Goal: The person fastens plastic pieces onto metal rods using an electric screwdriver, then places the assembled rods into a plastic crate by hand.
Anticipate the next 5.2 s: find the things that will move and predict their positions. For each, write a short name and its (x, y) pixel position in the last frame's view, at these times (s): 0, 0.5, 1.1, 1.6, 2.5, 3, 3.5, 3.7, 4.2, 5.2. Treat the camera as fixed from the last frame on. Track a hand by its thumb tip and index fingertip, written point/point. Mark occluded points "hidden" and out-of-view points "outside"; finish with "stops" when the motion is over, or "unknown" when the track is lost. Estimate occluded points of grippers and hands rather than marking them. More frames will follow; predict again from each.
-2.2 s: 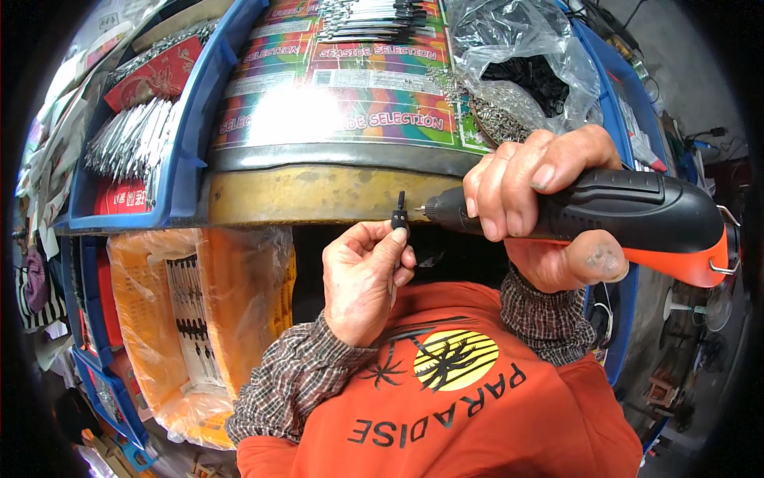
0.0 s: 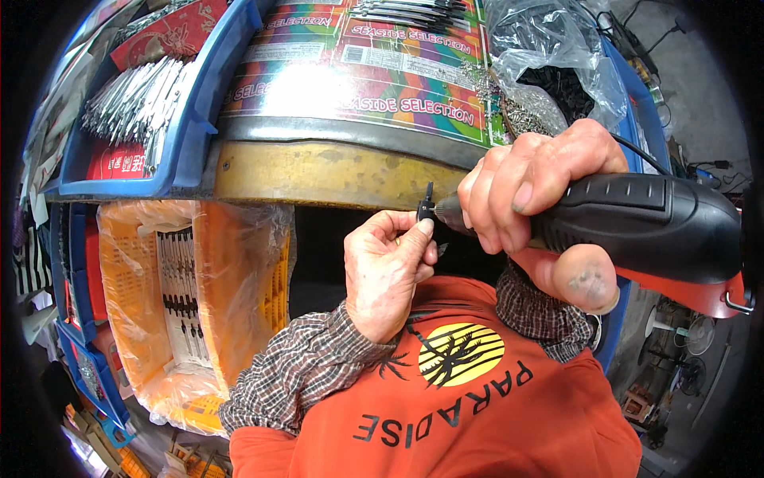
black and orange electric screwdriver: (609, 225) (614, 227) (602, 229) (599, 229) (651, 232) (665, 203) (660, 181) (659, 182) (649, 181) (659, 194)
metal compass rod with black plastic head: hidden (426, 223) (424, 222) (423, 224) (430, 230) (309, 102) hidden hidden hidden (288, 95)
pile of metal rods with black heads: (408, 11) (408, 11) (408, 11) (408, 11) (408, 11) (408, 11) (417, 2) (409, 7) (407, 15) (432, 54)
right hand: (578, 348)/(539, 200) (605, 345)/(536, 175) (602, 348)/(547, 185) (548, 326)/(526, 216) (661, 311)/(604, 199) (640, 219)/(616, 157) (658, 197)/(607, 148) (646, 203)/(617, 153) (628, 204)/(614, 156) (659, 205)/(617, 157)

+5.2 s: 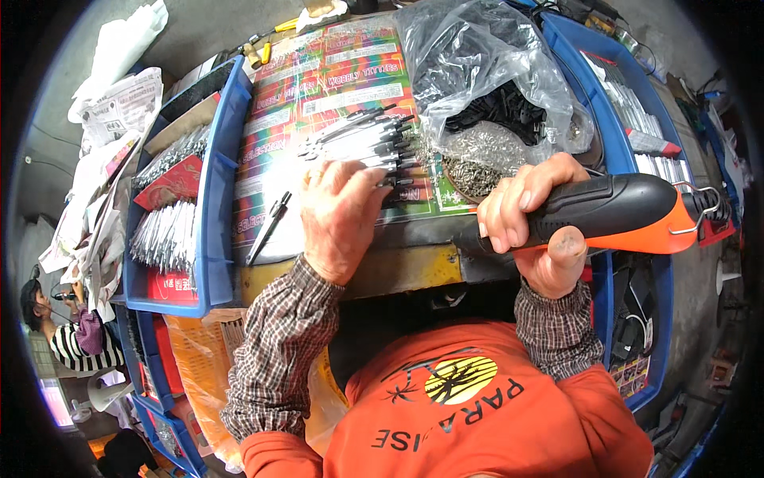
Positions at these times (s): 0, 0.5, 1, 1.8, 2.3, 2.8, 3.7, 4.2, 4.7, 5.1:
black and orange electric screwdriver: (587, 217) (578, 201) (570, 189) (559, 172) (552, 166) (555, 165) (548, 228) (555, 235) (567, 236) (572, 237)
metal compass rod with black plastic head: hidden hidden hidden hidden (367, 188) (394, 244) (400, 253) stops
left hand: (381, 188)/(380, 173) (381, 197)/(384, 181) (390, 198)/(390, 193) (394, 192)/(397, 180) (376, 197)/(371, 179) (401, 250)/(407, 233) (408, 257)/(404, 251) (405, 255)/(407, 241) (404, 256)/(412, 243) (406, 259)/(413, 249)
right hand: (571, 245)/(531, 192) (543, 223)/(524, 177) unknown

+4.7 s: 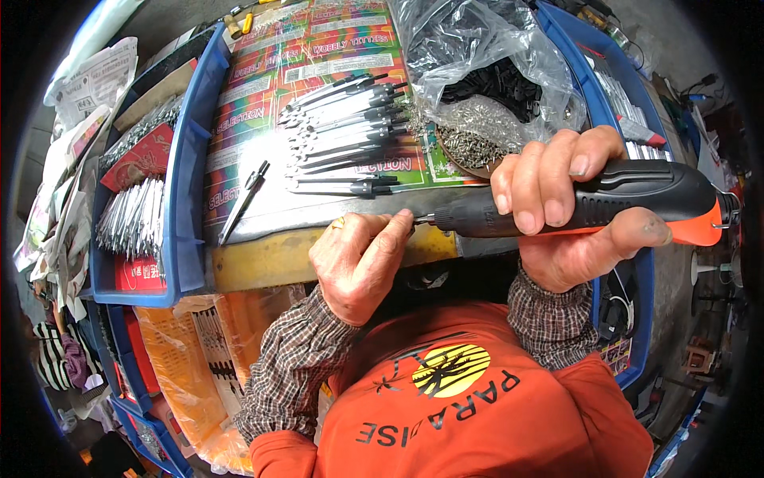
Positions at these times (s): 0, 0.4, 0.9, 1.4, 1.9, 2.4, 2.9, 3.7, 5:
black and orange electric screwdriver: (591, 203) (594, 205) (591, 208) (567, 190) (566, 197) (547, 254) (551, 259) (556, 267) (487, 290)
metal compass rod with black plastic head: (394, 228) (395, 229) (393, 231) (408, 230) (394, 251) (384, 284) (389, 290) (392, 285) (397, 275)
left hand: (394, 231)/(405, 216) (397, 235)/(407, 222) (394, 234)/(402, 220) (414, 232)/(406, 220) (396, 255)/(395, 240) (384, 286)/(388, 269) (391, 280)/(396, 275) (390, 274)/(396, 273) (398, 273)/(401, 275)
right hand: (668, 259)/(589, 171) (670, 255)/(588, 171) (670, 255)/(586, 170) (662, 213)/(615, 157) (658, 230)/(607, 165) (647, 329)/(560, 213) unknown

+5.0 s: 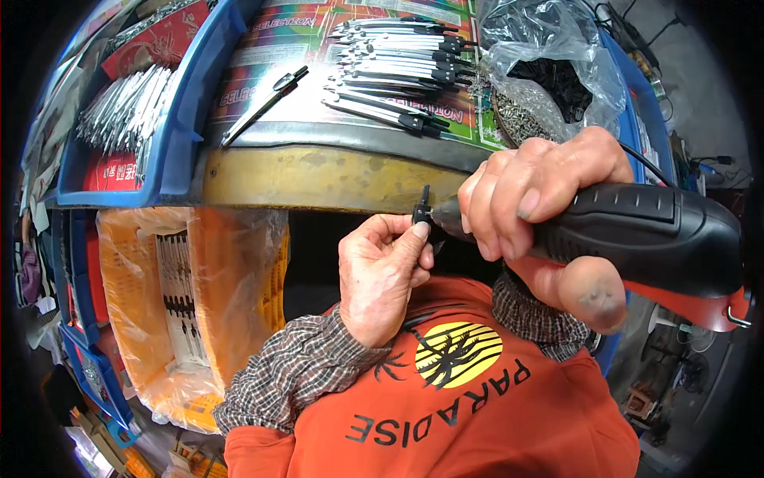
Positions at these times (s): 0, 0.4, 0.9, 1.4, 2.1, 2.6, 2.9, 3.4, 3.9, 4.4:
black and orange electric screwdriver: (611, 233) (607, 232) (607, 246) (590, 240) (589, 235) (588, 239) (595, 249) (641, 267) (658, 234) (648, 203)
metal compass rod with black plastic head: (421, 227) (422, 225) (421, 225) (421, 225) (424, 224) (425, 223) (422, 222) (404, 223) (270, 121) (260, 123)
left hand: (424, 225)/(424, 228) (424, 224)/(425, 227) (423, 221)/(424, 225) (421, 223)/(422, 226) (424, 224)/(424, 227) (426, 219)/(425, 226) (425, 219)/(424, 226) (407, 234)/(395, 211) (275, 119)/(278, 99) (359, 110)/(379, 95)
right hand: (592, 346)/(543, 202) (612, 360)/(535, 181) (601, 373)/(550, 235) (588, 369)/(537, 220) (551, 367)/(515, 227) (573, 374)/(498, 215) (552, 363)/(507, 221) (635, 363)/(606, 250) (645, 276)/(595, 183) (607, 237)/(603, 160)

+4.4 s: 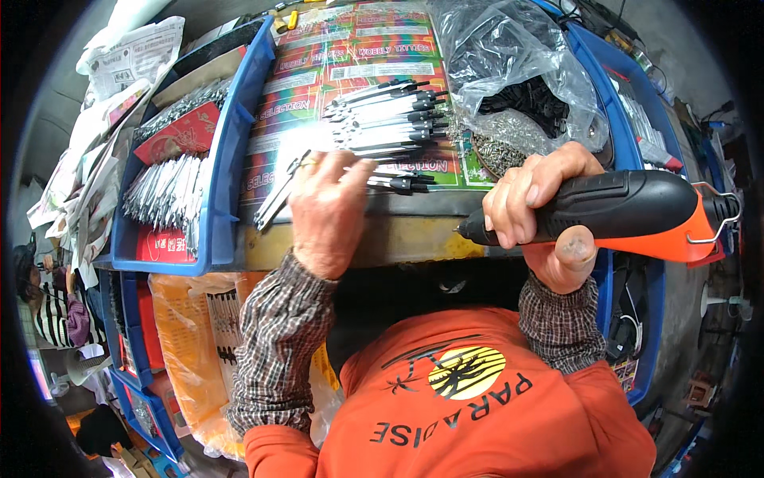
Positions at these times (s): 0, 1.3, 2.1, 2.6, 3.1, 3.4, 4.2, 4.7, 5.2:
black and orange electric screwdriver: (594, 213) (603, 167) (584, 153) (592, 179) (583, 191) (585, 193) (560, 202) (560, 209) (561, 217)
metal compass rod with black plastic head: (388, 176) (400, 170) (394, 212) (427, 233) (425, 233) (425, 232) (422, 229) (423, 228) (417, 236)
left hand: (357, 180)/(370, 164) (408, 179)/(410, 158) (409, 218)/(408, 198) (424, 237)/(433, 225) (425, 240)/(429, 231) (426, 239)/(429, 232) (443, 241)/(442, 217) (444, 240)/(442, 223) (432, 249)/(439, 224)
right hand: (548, 258)/(545, 185) (571, 159)/(554, 132) (553, 136)/(548, 117) (628, 190)/(572, 145) (649, 216)/(575, 159) (653, 222)/(578, 166) (652, 214)/(600, 165) unknown

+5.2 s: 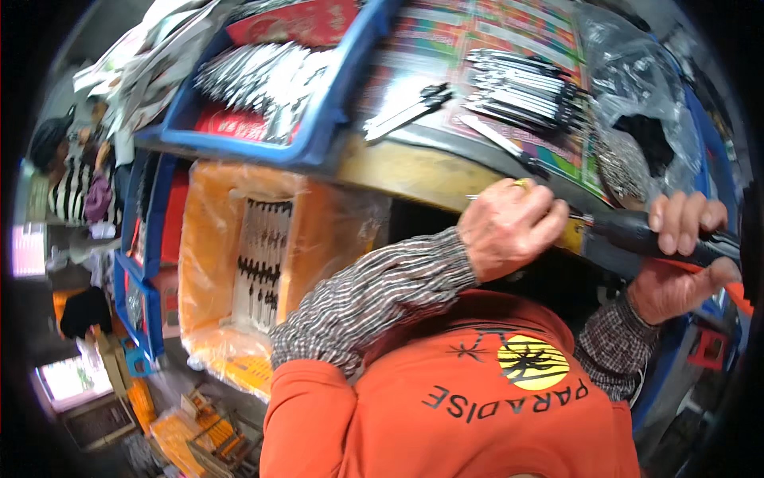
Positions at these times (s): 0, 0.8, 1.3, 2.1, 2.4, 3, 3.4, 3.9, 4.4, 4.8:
black and orange electric screwdriver: (674, 243) (701, 256) (698, 266) (692, 278) (686, 276) (680, 273) (681, 269) (680, 263) (676, 270) (675, 273)
metal compass rod with black plastic head: (535, 208) (534, 210) (519, 242) (529, 249) (528, 247) (533, 246) stops
left hand: (540, 227)/(559, 205) (534, 214)/(550, 201) (522, 249)/(527, 231) (531, 245)/(534, 245) (531, 245)/(530, 247) (535, 247)/(535, 249) stops
right hand: (730, 288)/(703, 221) (733, 303)/(705, 229) (720, 329)/(702, 243) (700, 349)/(681, 249) (693, 350)/(673, 248) (678, 343)/(658, 243) (646, 330)/(641, 232) (670, 310)/(634, 209) (660, 356)/(640, 227) (666, 358)/(649, 234)

